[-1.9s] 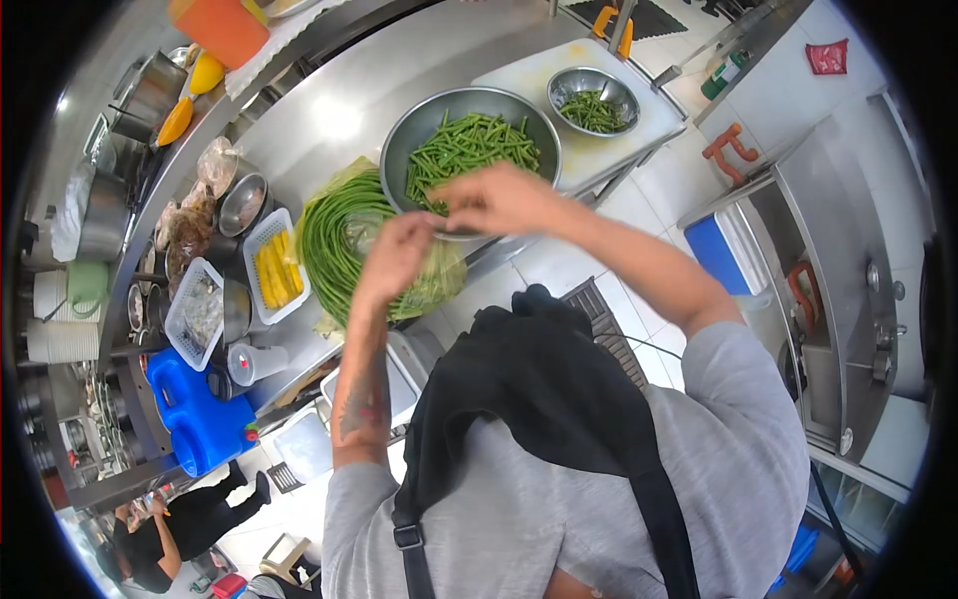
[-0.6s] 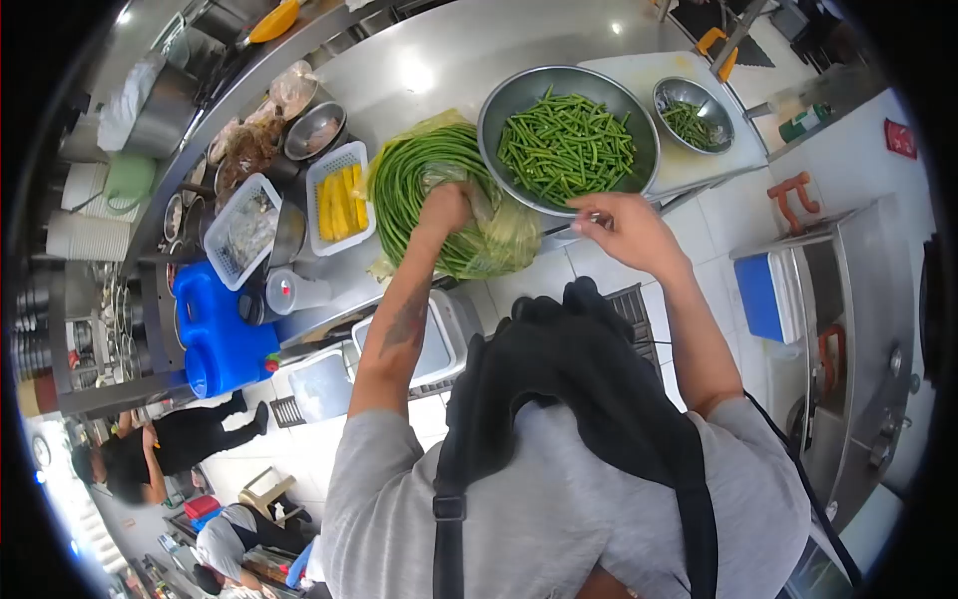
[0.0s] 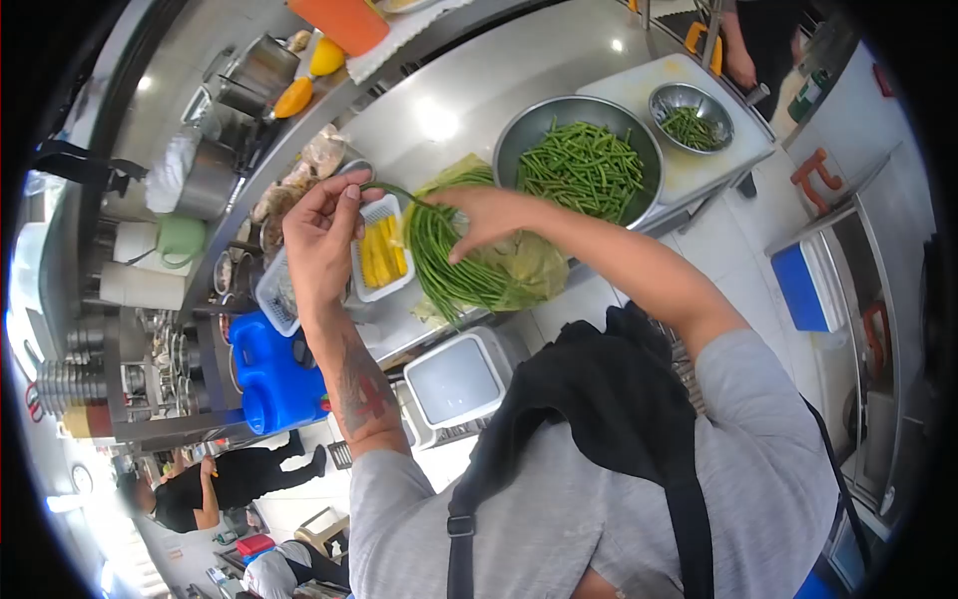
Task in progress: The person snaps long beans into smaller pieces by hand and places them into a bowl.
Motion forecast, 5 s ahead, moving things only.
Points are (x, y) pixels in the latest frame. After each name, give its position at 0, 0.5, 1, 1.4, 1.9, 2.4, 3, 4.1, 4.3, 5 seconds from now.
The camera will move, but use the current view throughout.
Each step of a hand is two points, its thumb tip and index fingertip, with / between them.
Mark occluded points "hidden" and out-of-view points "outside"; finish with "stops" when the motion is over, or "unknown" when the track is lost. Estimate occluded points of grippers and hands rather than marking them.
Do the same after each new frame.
long green bean: (392, 189) (343, 158) (436, 201) (506, 246) (518, 227) (518, 221) (498, 204) (524, 213) stops
left hand: (353, 188)/(360, 172) (342, 295)/(346, 280) (446, 216)/(430, 199) (501, 251)/(502, 244) (514, 236)/(524, 237) (520, 233)/(520, 230) (504, 222)/(500, 214) (526, 215)/(531, 211) (512, 215)/(522, 214) (523, 213)/(526, 217)
right hand: (455, 239)/(432, 199) (448, 151)/(445, 153) (463, 189)/(448, 180) (551, 199)/(543, 192) (669, 114)/(677, 106) (579, 198)/(575, 192) (652, 118)/(650, 113) (544, 203)/(530, 189) (556, 183)/(548, 176) (552, 190)/(545, 181)

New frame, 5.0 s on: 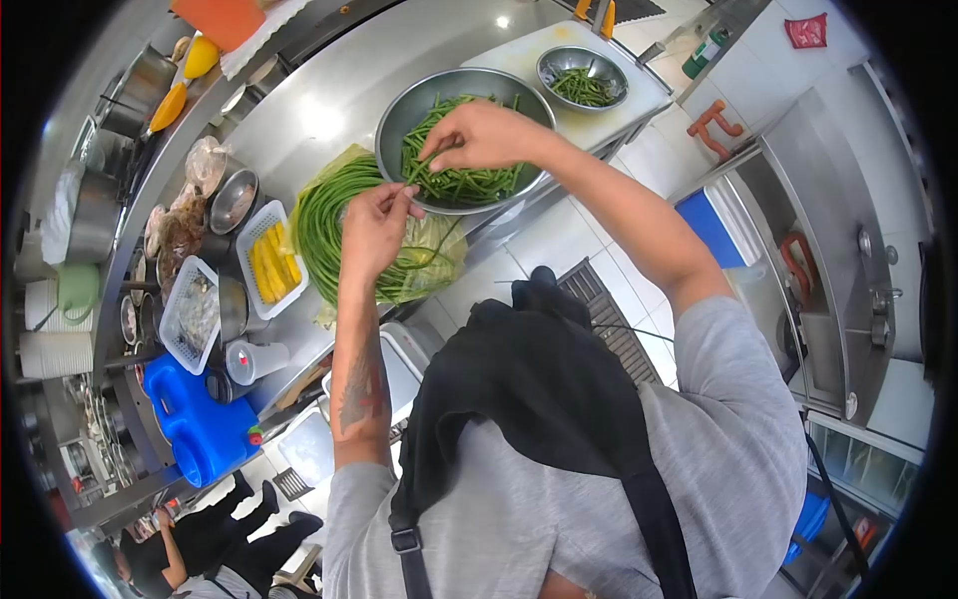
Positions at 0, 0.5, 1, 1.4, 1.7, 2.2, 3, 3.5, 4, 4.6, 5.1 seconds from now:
long green bean: (412, 183) (416, 179) (407, 186) (408, 173) (410, 189) (413, 184) (451, 188) (715, 92) hidden hidden hidden
left hand: (410, 191)/(414, 195) (410, 182)/(418, 185) (411, 184)/(414, 188) (402, 192)/(419, 197) (407, 190)/(417, 194) (404, 197)/(418, 200) (442, 185)/(448, 176) (441, 216)/(441, 212) (436, 313)/(433, 305) (354, 287)/(353, 286) (355, 211)/(348, 210)
right hand: (438, 161)/(431, 153) (429, 175)/(415, 156) (448, 152)/(445, 142) (443, 146)/(438, 139) (445, 156)/(436, 150) (444, 157)/(438, 149) (515, 198)/(508, 179) (701, 62)/(685, 50) (637, 86)/(639, 71) (572, 124)/(572, 104) (502, 122)/(498, 102)

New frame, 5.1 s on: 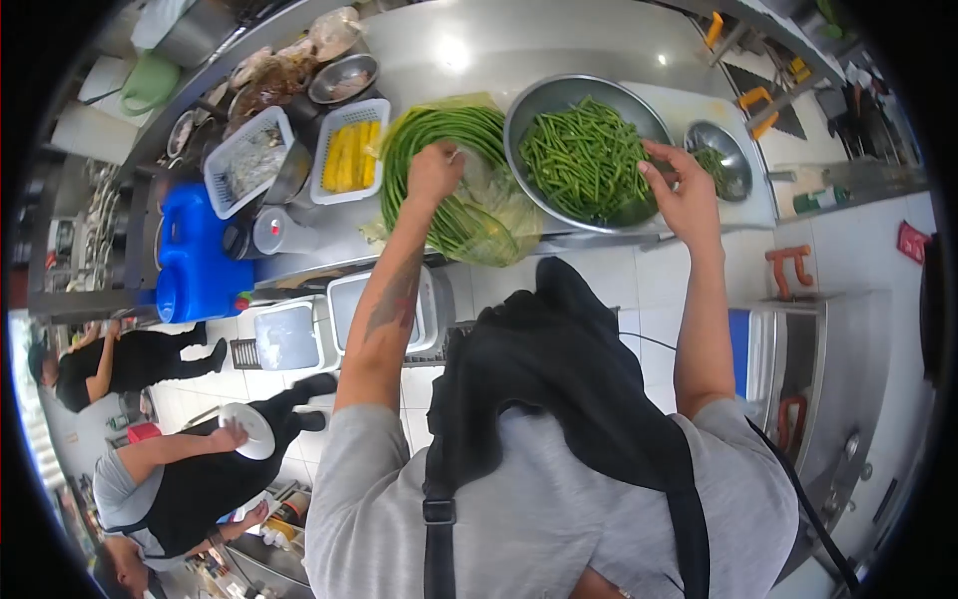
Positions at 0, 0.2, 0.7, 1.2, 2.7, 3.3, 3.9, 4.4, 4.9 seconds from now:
long green bean: hidden hidden (429, 57) outside (472, 161) (453, 200) (492, 210) (523, 219) (563, 189)
left hand: (459, 154)/(452, 149) (452, 126)/(451, 127) (397, 83)/(403, 68) (333, 14)/outside (456, 204)/(450, 203) (442, 220)/(440, 219) (443, 200)/(459, 200) (526, 209)/(540, 180) (558, 197)/(557, 198)
right hand: (646, 165)/(650, 145) (637, 131)/(634, 108) (492, 76)/(478, 59) outside (482, 133)/(484, 132) (452, 205)/(447, 199) (560, 94)/(536, 104) (564, 203)/(560, 189) (593, 191)/(596, 189)

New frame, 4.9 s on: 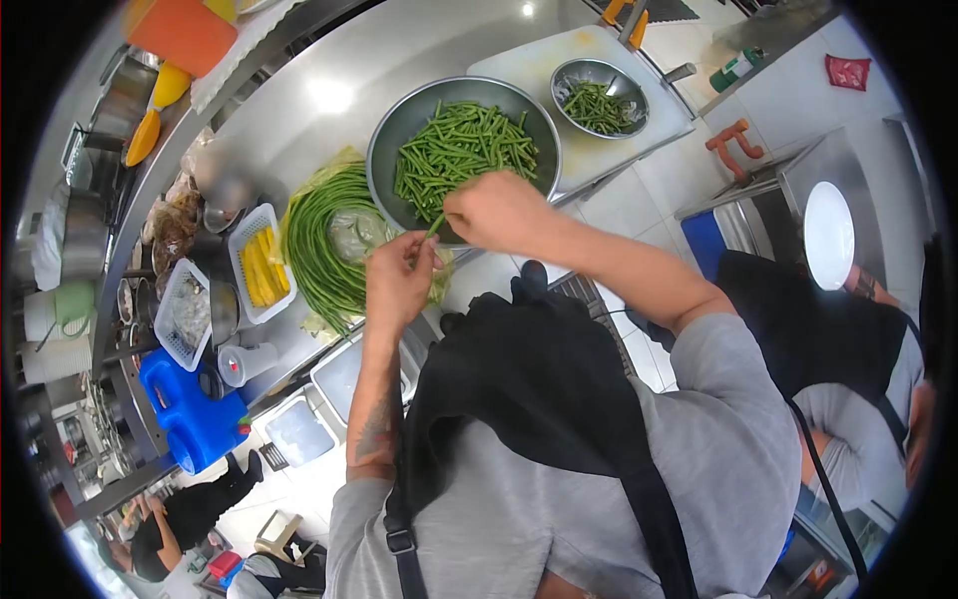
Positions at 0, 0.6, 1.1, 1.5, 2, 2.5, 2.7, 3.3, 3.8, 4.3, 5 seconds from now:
long green bean: (433, 231) (445, 227) (417, 227) (431, 216) (430, 225) (423, 227) (438, 225) (432, 224) (433, 222) (427, 232) (392, 214)
left hand: (432, 240)/(435, 237) (440, 238)/(447, 241) (422, 222)/(418, 224) (420, 235)/(435, 239) (425, 236)/(432, 237) (423, 231)/(426, 235) (431, 229)/(438, 233) (429, 233)/(433, 237) (427, 235)/(435, 240) (415, 238)/(432, 229) (380, 214)/(385, 204)
right hand: (461, 217)/(464, 213) (466, 211)/(462, 204) (443, 167)/(441, 146) (460, 195)/(453, 185) (442, 203)/(427, 188) (459, 202)/(445, 181) (448, 215)/(432, 199) (455, 197)/(446, 184) (450, 216)/(446, 208) (448, 228)/(435, 214) (441, 170)/(434, 165)

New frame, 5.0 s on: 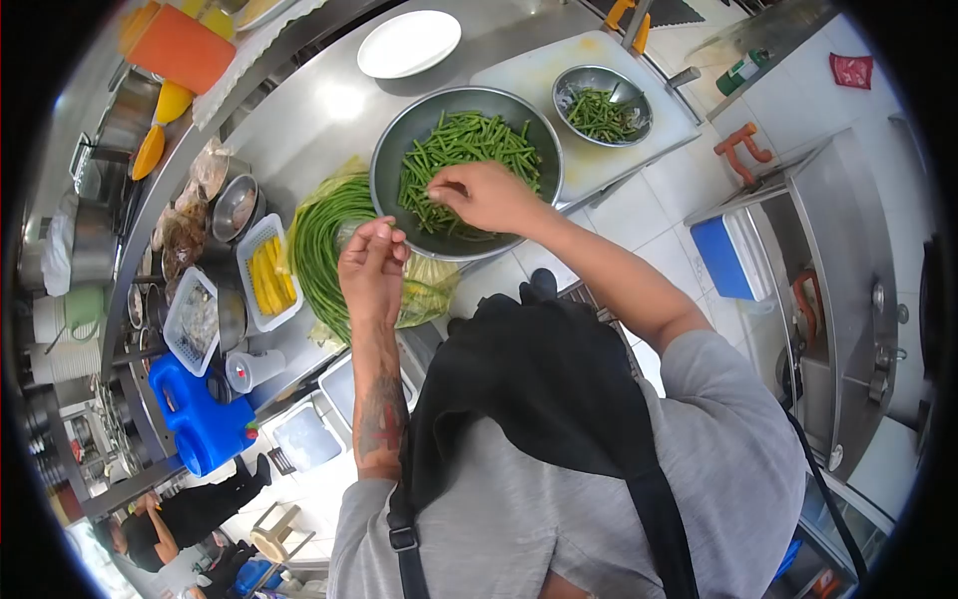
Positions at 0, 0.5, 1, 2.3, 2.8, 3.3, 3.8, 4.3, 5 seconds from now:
long green bean: hidden hidden hidden (348, 193) (396, 197) (425, 211) (415, 219) (419, 221) (404, 218)
left hand: (380, 228)/(385, 218) (415, 236)/(412, 219) (340, 219)/(336, 209) (316, 242)/(312, 234) (381, 205)/(381, 202) (419, 223)/(412, 217) (415, 219)/(409, 214) (410, 223)/(414, 223) (385, 197)/(411, 203)
right hand: (440, 183)/(432, 179) (554, 158)/(549, 148) (503, 188)/(500, 157) (563, 77)/(568, 78) (470, 189)/(459, 198) (479, 147)/(479, 147) (445, 196)/(452, 193) (434, 203)/(442, 199) (430, 184)/(426, 161)

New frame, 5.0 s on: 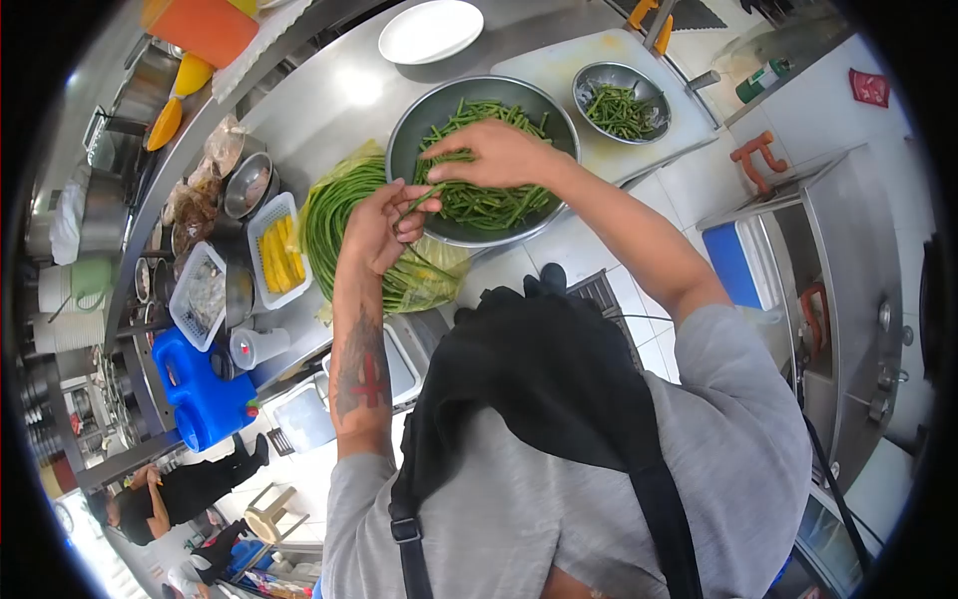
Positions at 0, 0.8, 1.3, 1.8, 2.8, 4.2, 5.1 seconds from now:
long green bean: (419, 201) (436, 228) hidden hidden hidden hidden hidden
long green bean: hidden hidden hidden hidden (262, 154) (388, 177) (411, 189)
left hand: (401, 178)/(427, 186) (431, 229)/(433, 236) (526, 18)/(539, 23) (326, 192)/(320, 188) (245, 188)/(251, 161) (352, 196)/(359, 181) (412, 197)/(411, 193)
right hand: (447, 168)/(444, 145) (448, 227)/(446, 230) (553, 160)/(551, 142) (606, 194)/(589, 174) (399, 121)/(387, 101) (537, 98)/(523, 112) (436, 162)/(431, 164)

